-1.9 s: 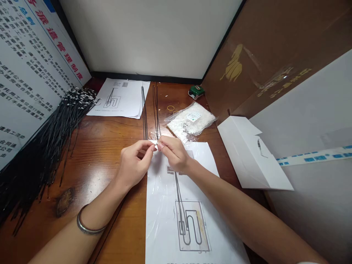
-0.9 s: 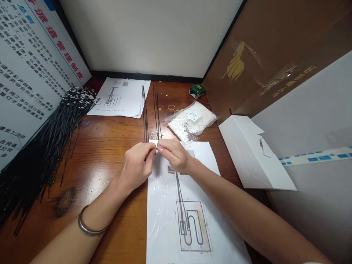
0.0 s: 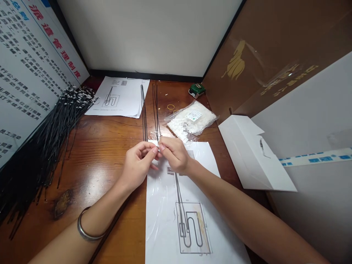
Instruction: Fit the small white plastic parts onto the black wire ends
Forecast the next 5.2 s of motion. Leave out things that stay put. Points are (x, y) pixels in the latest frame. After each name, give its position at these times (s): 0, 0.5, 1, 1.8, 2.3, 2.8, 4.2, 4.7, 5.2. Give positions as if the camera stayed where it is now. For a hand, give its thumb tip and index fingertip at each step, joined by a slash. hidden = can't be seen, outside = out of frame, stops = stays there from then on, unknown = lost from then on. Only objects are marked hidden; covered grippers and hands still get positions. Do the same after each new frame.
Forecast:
thin black wire: (118, 211) (121, 205) (120, 206) (121, 209) (114, 217) (57, 161) hidden hidden hidden
thin black wire: hidden hidden hidden hidden hidden (157, 121) (124, 194) (135, 199) (135, 200)
left hand: (162, 148)/(159, 151) (163, 152)/(160, 150) (162, 148)/(160, 148) (160, 149)/(158, 151) (143, 150)/(144, 150) (80, 109)/(73, 97) (146, 129)/(150, 129) (157, 143)/(155, 149) (158, 145)/(158, 150)
right hand: (160, 146)/(164, 156) (162, 147)/(165, 156) (163, 146)/(166, 154) (159, 148)/(165, 156) (190, 114)/(178, 121) (168, 144)/(169, 146) (127, 237)/(135, 245) (193, 131)/(189, 132) (190, 128)/(188, 128)

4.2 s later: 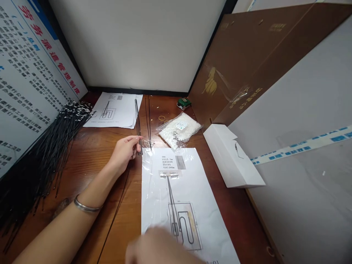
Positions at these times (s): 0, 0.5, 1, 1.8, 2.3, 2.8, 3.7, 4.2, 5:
thin black wire: (122, 197) (131, 201) (131, 202) (138, 202) (139, 201) (139, 201) (136, 202) stops
small white plastic part: hidden hidden (177, 137) (148, 151) (148, 152) (148, 153) (148, 150) stops
left hand: (140, 138)/(144, 138) (150, 150)/(148, 155) (151, 151)/(151, 156) (147, 150)/(146, 151) (149, 151)/(147, 153) (149, 151)/(148, 154) stops
right hand: (125, 233)/(132, 242) (182, 139)/(178, 140) (179, 137)/(177, 136) (152, 150)/(149, 150) (151, 152)/(148, 153) (150, 152)/(150, 153) (148, 150)/(149, 149) stops

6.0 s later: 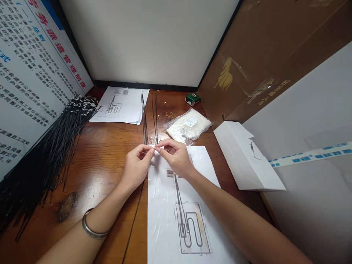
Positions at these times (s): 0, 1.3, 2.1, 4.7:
thin black wire: (139, 203) (140, 203) (118, 208) hidden
left hand: (156, 149)/(156, 151) (156, 150)/(156, 152) (137, 156)/(139, 158) (133, 177)/(139, 175)
right hand: (156, 148)/(156, 149) (156, 149)/(156, 149) (178, 129)/(175, 129) (146, 169)/(150, 170)

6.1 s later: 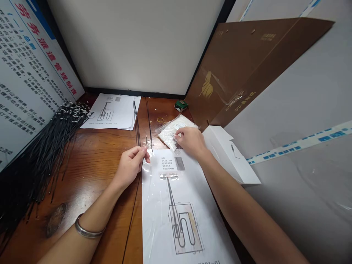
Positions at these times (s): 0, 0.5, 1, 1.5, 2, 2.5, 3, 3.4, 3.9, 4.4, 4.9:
thin black wire: (134, 202) (139, 201) (139, 201) (138, 201) (136, 202) (132, 201) (133, 201) (131, 201) (138, 202) (125, 202) (127, 202)
small white plastic part: (175, 135) (149, 146) (148, 146) (149, 147) (147, 148) (149, 146) (149, 147) (148, 148) (148, 147) (148, 149) (151, 145)
right hand: (179, 136)/(176, 136) (150, 144)/(151, 145) (151, 144)/(151, 145) (151, 144)/(149, 144) (148, 148)/(148, 149) (150, 146)/(151, 147) (150, 147)/(151, 147) (149, 149)/(151, 148) (150, 147)/(148, 144) (148, 149)/(148, 149) (151, 145)/(151, 146)

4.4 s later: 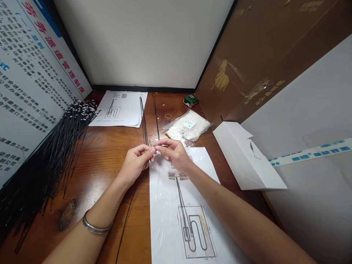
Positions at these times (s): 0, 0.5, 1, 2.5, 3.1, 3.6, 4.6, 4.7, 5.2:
thin black wire: (133, 202) (135, 201) (147, 203) (148, 204) (144, 203) (145, 203) (142, 204) (142, 203) (136, 204)
left hand: (158, 148)/(154, 155) (156, 150)/(161, 154) (158, 151)/(158, 156) (160, 152)/(162, 159) (159, 149)/(158, 159) (158, 149)/(156, 158) (155, 148)/(152, 152) (155, 147)/(152, 152) (157, 149)/(155, 152)
right hand: (156, 147)/(155, 147) (159, 143)/(158, 144) (158, 143)/(156, 141) (156, 147)/(157, 147) (157, 147)/(156, 147) (155, 147)/(154, 148) (154, 148)/(148, 146) (154, 148)/(148, 146) (157, 144)/(156, 144)

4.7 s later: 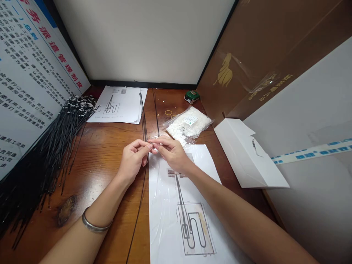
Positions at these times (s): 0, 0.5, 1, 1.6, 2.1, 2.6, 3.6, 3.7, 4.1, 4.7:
thin black wire: (140, 201) (134, 201) (134, 202) (134, 202) (133, 202) (133, 202) (130, 202) stops
right hand: (154, 145)/(147, 143) (156, 140)/(156, 140) (155, 143)/(155, 142) (156, 143)/(156, 144) (155, 143)/(156, 144) (154, 144)/(156, 145) stops

